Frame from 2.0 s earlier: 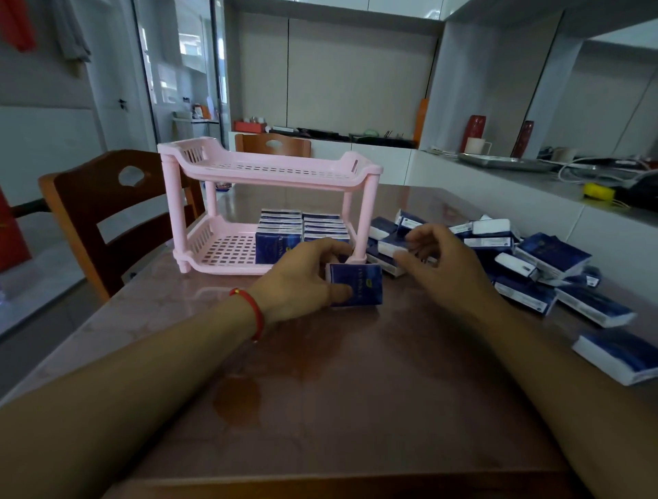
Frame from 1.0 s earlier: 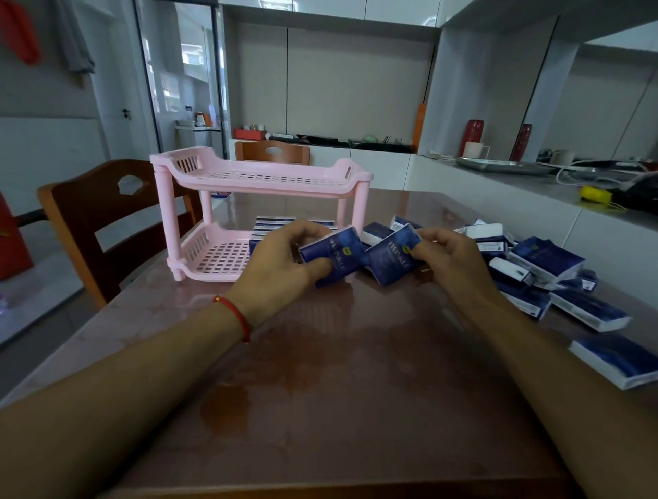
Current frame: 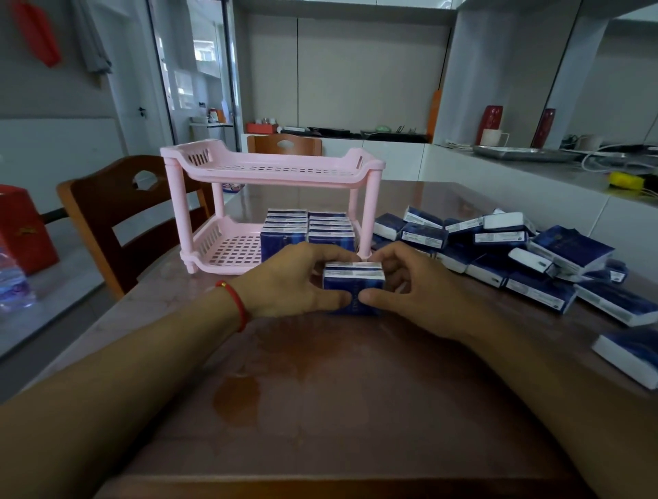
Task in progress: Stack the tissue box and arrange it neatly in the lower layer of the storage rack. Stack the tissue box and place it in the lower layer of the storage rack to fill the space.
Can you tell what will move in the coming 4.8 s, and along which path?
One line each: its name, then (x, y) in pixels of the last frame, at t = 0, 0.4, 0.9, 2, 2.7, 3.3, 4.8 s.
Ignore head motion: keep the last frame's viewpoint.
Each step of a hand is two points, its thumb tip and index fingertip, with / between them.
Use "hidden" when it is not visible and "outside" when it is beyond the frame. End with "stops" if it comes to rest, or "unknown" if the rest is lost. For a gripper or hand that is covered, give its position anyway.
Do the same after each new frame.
blue tissue pack: (353, 268) (279, 213) (284, 229) (291, 238) stops
blue tissue pack: (354, 290) (283, 240) (284, 249) (290, 254) (282, 251) stops
blue tissue pack: hidden hidden hidden hidden hidden (404, 259) (469, 291)
blue tissue pack: (630, 355) (630, 355) (630, 355) (630, 355) (630, 355) (630, 355) outside
left hand: (350, 296)/(363, 259) (284, 238)/(285, 212) (280, 250)/(283, 217) (297, 259)/(303, 219) (298, 250)/(289, 217) (385, 310)/(401, 291) (475, 307)/(467, 277)
right hand: (361, 293)/(367, 262) (366, 268)/(366, 252) (368, 273)/(364, 262) (367, 278)/(360, 272) (366, 280)/(360, 275) (442, 287)/(441, 275) outside/(641, 319)

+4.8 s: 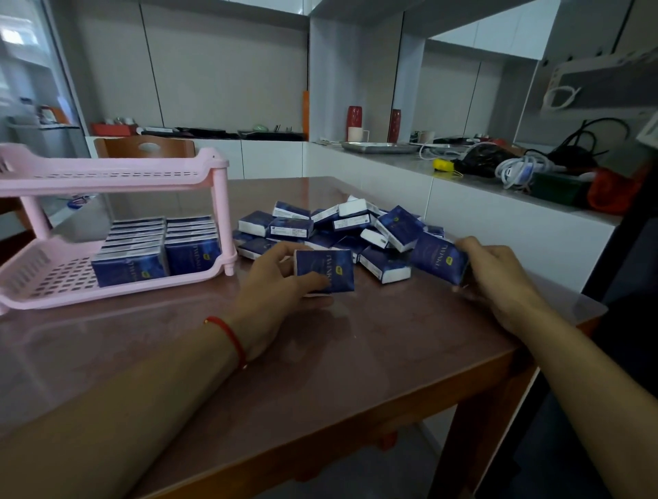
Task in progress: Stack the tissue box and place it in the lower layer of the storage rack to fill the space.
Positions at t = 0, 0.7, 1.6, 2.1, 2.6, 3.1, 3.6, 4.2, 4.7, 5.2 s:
blue tissue pack: (324, 271) (295, 259) (148, 278) (34, 248) outside (50, 215) (54, 220) (73, 230) stops
blue tissue pack: (440, 258) (310, 280) (149, 306) (36, 280) (1, 288) (43, 245) (57, 243) (78, 250) (86, 249) (75, 251)
left hand: (327, 283)/(319, 258) (310, 288)/(301, 252) (145, 310)/(149, 271) (26, 285)/(15, 237) outside (23, 285)/outside (33, 298)/outside (32, 298)/outside (31, 298)/outside (32, 302)/outside
right hand: (458, 239)/(444, 267) (318, 265)/(326, 252) (161, 307)/(160, 272) (54, 273)/(64, 230) (20, 284)/(24, 234) (58, 245)/(78, 214) (64, 241)/(81, 218) (68, 255)/(92, 225) (78, 248)/(96, 221) (72, 239)/(97, 211)

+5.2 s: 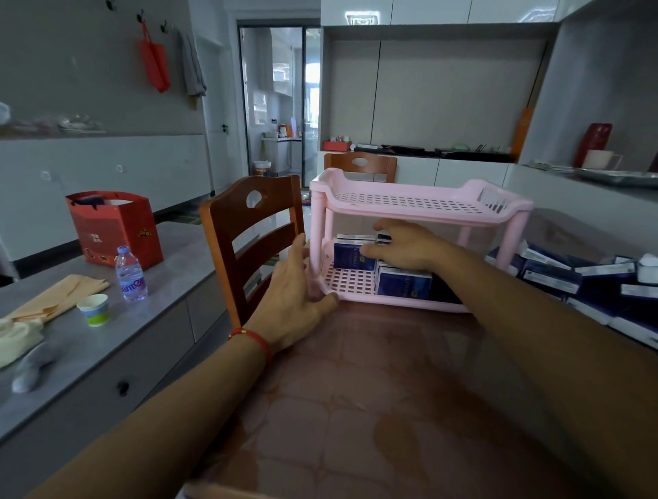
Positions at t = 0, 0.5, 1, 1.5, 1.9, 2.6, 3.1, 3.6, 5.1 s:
blue tissue pack: hidden hidden outside (642, 365) (626, 365) (602, 327) (498, 329) (420, 256) (349, 247)
blue tissue pack: hidden hidden hidden hidden outside (645, 360) (502, 361) (411, 286) (348, 264)
left hand: (342, 295)/(311, 232) (419, 343)/(433, 305) (617, 369)/(615, 324) (631, 389)/(633, 333) (606, 374)/(616, 333) (615, 385)/(608, 314) (490, 370)/(498, 312) (299, 248)/(289, 226) (350, 276)/(319, 239)
right hand: (360, 247)/(371, 226) (575, 337)/(556, 313) (655, 373)/(647, 343) outside outside (620, 338)/(630, 351) (509, 355)/(488, 308) (421, 287)/(425, 257) (343, 270)/(363, 237)

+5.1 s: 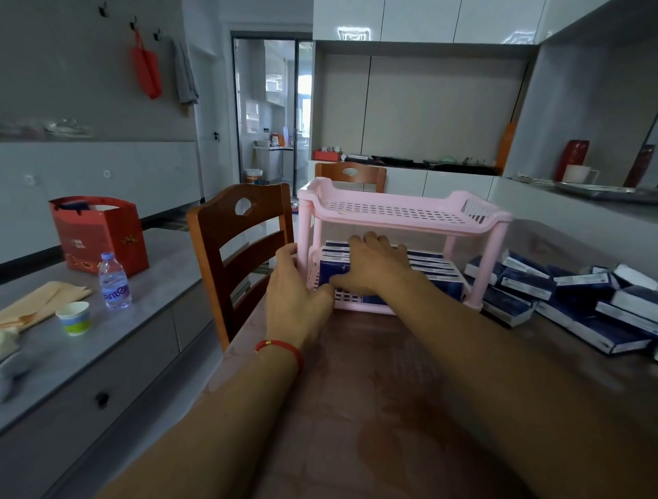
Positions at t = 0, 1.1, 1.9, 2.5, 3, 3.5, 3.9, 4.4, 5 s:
blue tissue pack: outside outside outside outside (605, 343) (551, 310) (587, 340) (597, 343) (431, 308)
blue tissue pack: outside outside outside outside outside outside (649, 383) (616, 376) (435, 343)
left hand: (336, 284)/(306, 246) (323, 284)/(295, 242) (600, 385)/(632, 357) (628, 341)/(600, 328) (583, 337)/(594, 313) (545, 322)/(550, 292) (586, 374)/(589, 322) (589, 383)/(589, 335) (418, 349)/(410, 296)
right hand: (331, 278)/(351, 245) (395, 284)/(384, 272) (657, 357)/outside (636, 375)/outside outside (645, 347)/(638, 315) (646, 356)/(627, 363) (619, 374)/(606, 328) (438, 341)/(437, 310)

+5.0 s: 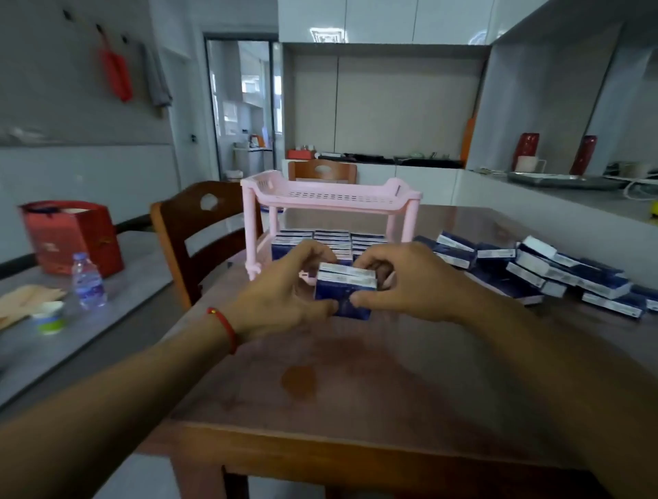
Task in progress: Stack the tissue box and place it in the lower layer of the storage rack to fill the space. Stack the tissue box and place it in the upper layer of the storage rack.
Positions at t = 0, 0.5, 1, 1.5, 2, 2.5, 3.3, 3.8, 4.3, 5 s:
blue tissue pack: (347, 271) (281, 230) (287, 239) (288, 244) stops
blue tissue pack: (344, 295) (277, 250) (286, 258) stops
blue tissue pack: hidden hidden hidden hidden hidden hidden (584, 272) (473, 293) (459, 280) (458, 292)
blue tissue pack: hidden hidden hidden hidden hidden hidden (543, 283) (539, 280) (552, 269) (489, 270)
left hand: (337, 304)/(331, 262) (258, 257)/(234, 237) (266, 262)/(248, 236) (264, 264)/(248, 238) (233, 257)/(231, 239) (412, 300)/(433, 287) (454, 306)/(470, 286) (459, 289)/(458, 265) (454, 290)/(466, 267) (458, 303)/(452, 265)
right hand: (351, 296)/(355, 273) (284, 250)/(292, 229) (293, 258)/(298, 247) (282, 266)/(273, 244) (323, 282)/(318, 275) (507, 282)/(521, 278) (592, 272)/(594, 265) (545, 259)/(533, 264) (569, 260)/(558, 263) (510, 287)/(496, 260)

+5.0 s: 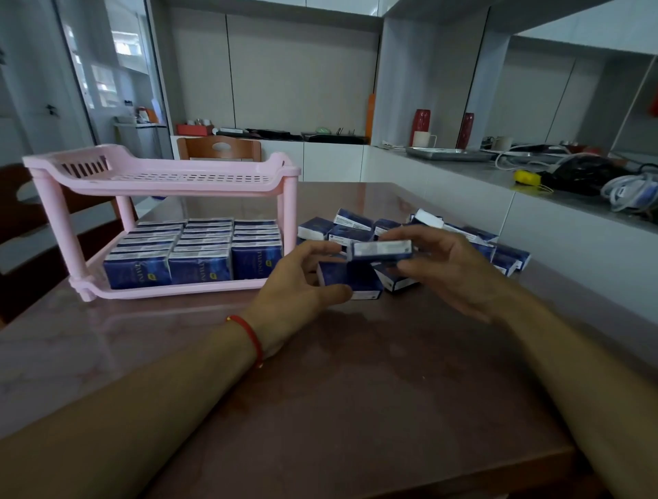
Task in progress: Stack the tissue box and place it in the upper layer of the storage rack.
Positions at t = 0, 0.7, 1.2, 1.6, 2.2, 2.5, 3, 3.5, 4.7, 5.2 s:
blue tissue pack: (349, 280) (343, 275) (322, 222) (267, 69) (227, 119) (228, 122) (236, 122) (237, 123) (245, 129) (245, 129)
blue tissue pack: (380, 251) (346, 299) (342, 245) (280, 120) (248, 154) stops
blue tissue pack: hidden hidden hidden (319, 255) (319, 255) (319, 255) (319, 255) (319, 255) (333, 274) (303, 275)
left hand: (349, 293)/(341, 250) (337, 316)/(350, 258) (342, 259)/(328, 222) (206, 183)/(200, 167) (204, 216)/(195, 188) (205, 218)/(196, 189) (208, 222)/(196, 188) (207, 223)/(195, 188) (298, 295)/(318, 260) (311, 288)/(308, 249)
right hand: (399, 268)/(384, 240) (355, 301)/(349, 265) (356, 247)/(350, 214) (292, 111)/(295, 100) (247, 141)/(244, 125) (248, 147)/(245, 126) (251, 151)/(247, 131) (251, 155)/(249, 129) (322, 280)/(333, 266) (400, 243)/(408, 248)

